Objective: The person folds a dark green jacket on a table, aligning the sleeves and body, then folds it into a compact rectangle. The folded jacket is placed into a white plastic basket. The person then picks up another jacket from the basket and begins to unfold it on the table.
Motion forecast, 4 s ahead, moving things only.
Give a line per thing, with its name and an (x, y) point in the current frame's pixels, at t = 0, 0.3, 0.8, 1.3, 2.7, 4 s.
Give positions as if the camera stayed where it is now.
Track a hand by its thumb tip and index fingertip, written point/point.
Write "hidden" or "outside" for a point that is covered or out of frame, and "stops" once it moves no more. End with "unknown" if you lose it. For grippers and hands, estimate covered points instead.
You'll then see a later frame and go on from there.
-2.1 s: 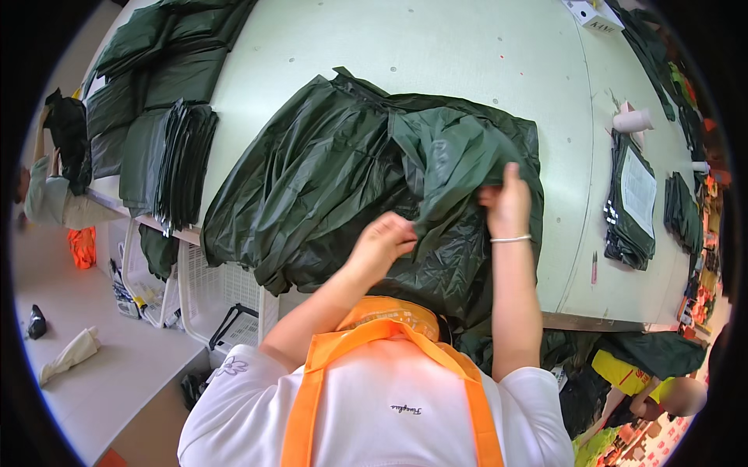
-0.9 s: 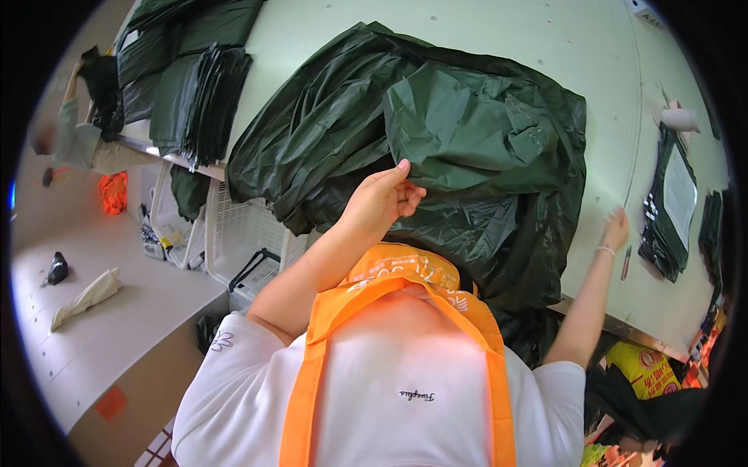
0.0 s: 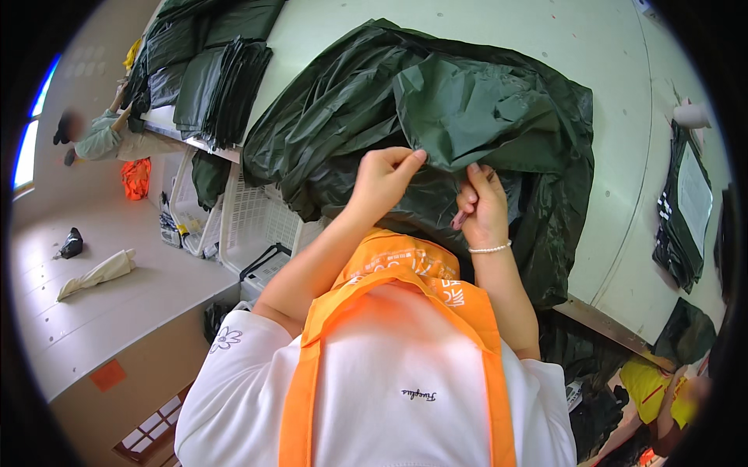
dark green jacket: (427, 146) (422, 141) (406, 135) (390, 127) (395, 134) (430, 143)
pink thread snips: (460, 216) (475, 213) (412, 150) (397, 142) (450, 159) (615, 255)
left hand: (419, 154)/(418, 171) (401, 149)/(395, 154) (393, 145)/(393, 150) (395, 143)/(396, 148) (420, 126)/(430, 128) (407, 157)/(417, 143)
right hand: (475, 164)/(479, 174) (483, 185)/(487, 193) (423, 159)/(427, 141) (413, 153)/(414, 141) (465, 168)/(469, 145) (609, 248)/(616, 251)

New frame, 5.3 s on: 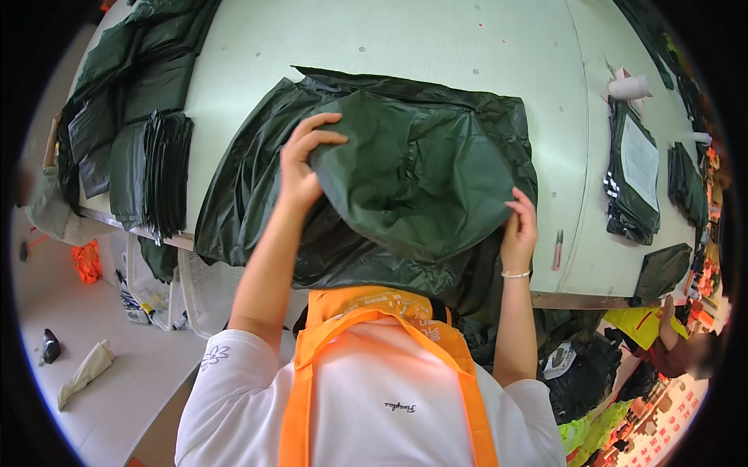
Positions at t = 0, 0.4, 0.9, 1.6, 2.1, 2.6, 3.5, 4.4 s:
pink thread snips: (557, 250) (557, 250) (557, 250) (487, 141) (443, 124) (426, 115) (567, 229) (567, 229)
left hand: (346, 157)/(340, 141) (384, 225)/(385, 217) (403, 192)/(400, 175) (406, 105)/(400, 110) (413, 106)/(409, 105) (414, 93)/(412, 94) (310, 161)/(309, 153) (396, 184)/(399, 179)
right hand: (511, 210)/(510, 201) (512, 182)/(516, 186) (569, 244)/(580, 242) (486, 145)/(495, 141) (438, 127)/(447, 125) (429, 120)/(437, 120) (506, 173)/(509, 164) (403, 223)/(408, 218)

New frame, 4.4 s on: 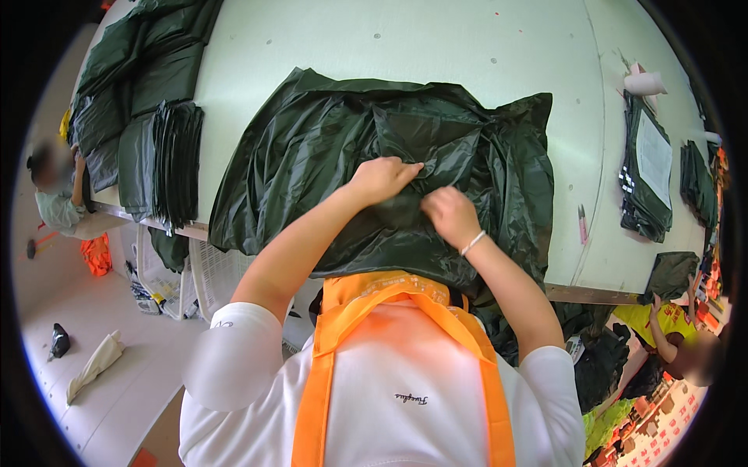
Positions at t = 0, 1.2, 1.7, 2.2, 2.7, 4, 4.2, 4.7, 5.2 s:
dark green jacket: (392, 181) (390, 187) (398, 181) (397, 181) (405, 174) (399, 169) (405, 169) (418, 167) (430, 167)
left hand: (415, 172)/(417, 167) (405, 165)/(407, 158) (406, 161)/(413, 146) (413, 139)/(417, 127) (404, 82)/(397, 68) (433, 121)/(443, 105) (454, 133)/(462, 101) (482, 125)/(481, 104) (505, 107)/(494, 106)
right hand: (422, 211)/(427, 207) (418, 170)/(425, 162) (425, 149)/(431, 145) (425, 137)/(434, 131) (432, 121)/(432, 113) (440, 91)/(451, 86) (476, 100)/(475, 89) (501, 116)/(497, 99) (509, 110)/(514, 107)

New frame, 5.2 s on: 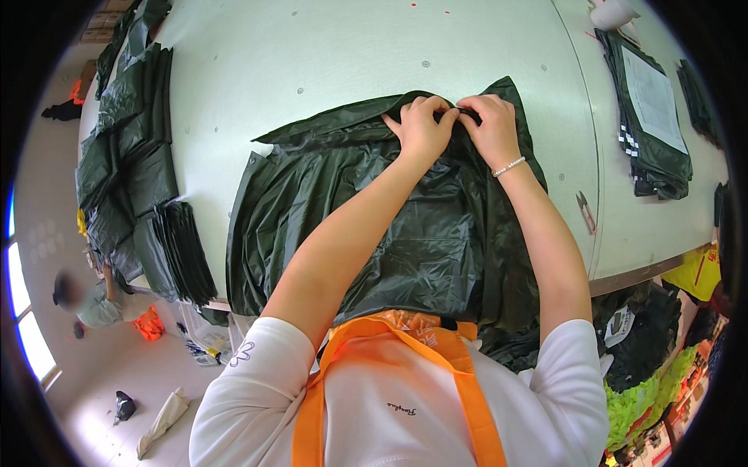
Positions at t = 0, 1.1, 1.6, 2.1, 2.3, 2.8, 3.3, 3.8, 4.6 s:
dark green jacket: (392, 210) (386, 216) (327, 261) (307, 284) (306, 286) (310, 297) (320, 291) (347, 258) (398, 223)
pink thread snips: (586, 212) (586, 215) (301, 213) (233, 242) (233, 242) (241, 257) (245, 252) (303, 204) (612, 207)
left hand: (456, 114)/(444, 116) (295, 178)/(282, 179) (254, 200)/(264, 192) (249, 216)/(260, 211) (250, 218)/(259, 211) (260, 217)/(262, 210) (277, 217)/(271, 213) (265, 197)/(253, 199) (491, 200)/(472, 188)
right hand: (460, 116)/(464, 111) (589, 219)/(596, 213) (338, 194)/(341, 174) (275, 210)/(265, 201) (276, 209)/(266, 198) (286, 222)/(278, 205) (288, 214)/(285, 200) (324, 194)/(333, 176) (506, 231)/(507, 229)

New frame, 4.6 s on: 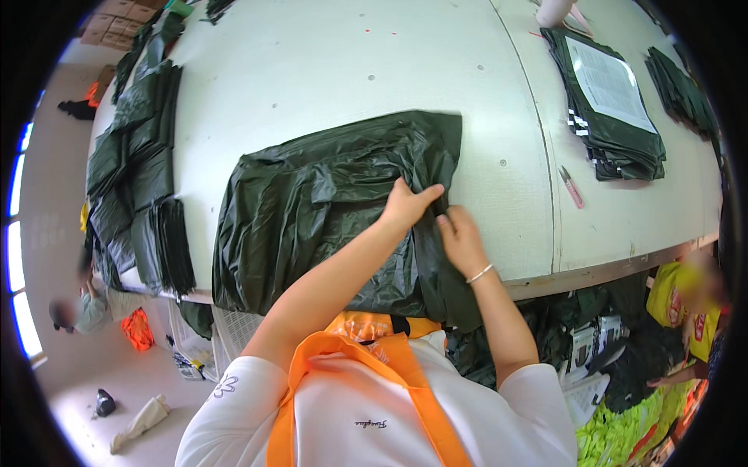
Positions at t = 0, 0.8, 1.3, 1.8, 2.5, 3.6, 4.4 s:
dark green jacket: (345, 210) (380, 396) (360, 452) (222, 307) (307, 198) (339, 213) (318, 230)
left hand: (431, 188)/(418, 182) outside (279, 419)/(268, 408) unknown
right hand: (448, 217)/(452, 218) (461, 334)/(459, 324) outside unknown

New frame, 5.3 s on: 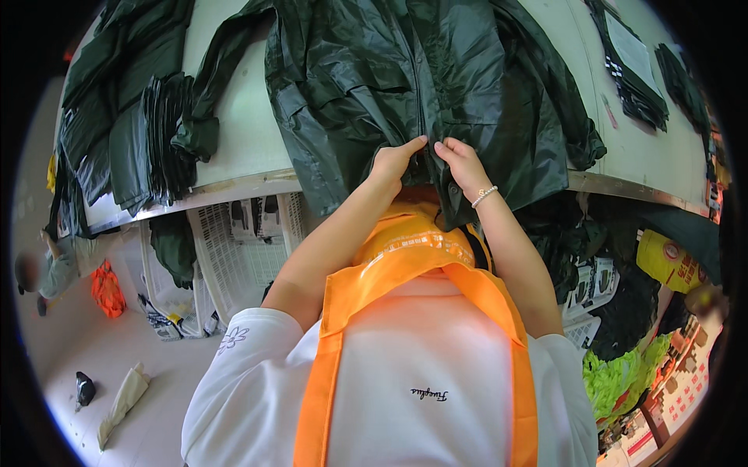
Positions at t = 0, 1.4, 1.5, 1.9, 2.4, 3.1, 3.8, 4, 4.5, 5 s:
dark green jacket: (415, 93) (419, 101) (422, 100) (410, 107) (412, 109) (399, 81) (403, 95) (405, 94) (399, 75) (411, 37)
left hand: (422, 138)/(422, 148) (430, 149)/(428, 157) (425, 151)/(425, 158) (414, 161)/(415, 174) (416, 161)/(414, 172) (414, 193)/(399, 217) (418, 251)/(405, 260) (410, 259)/(392, 269) outside outside
right hand: (436, 142)/(435, 154) (444, 189)/(443, 193) (444, 183)/(445, 187) (429, 170)/(433, 177) (430, 168)/(434, 174) (432, 174)/(426, 170) (404, 3)/(410, 2) outside outside outside

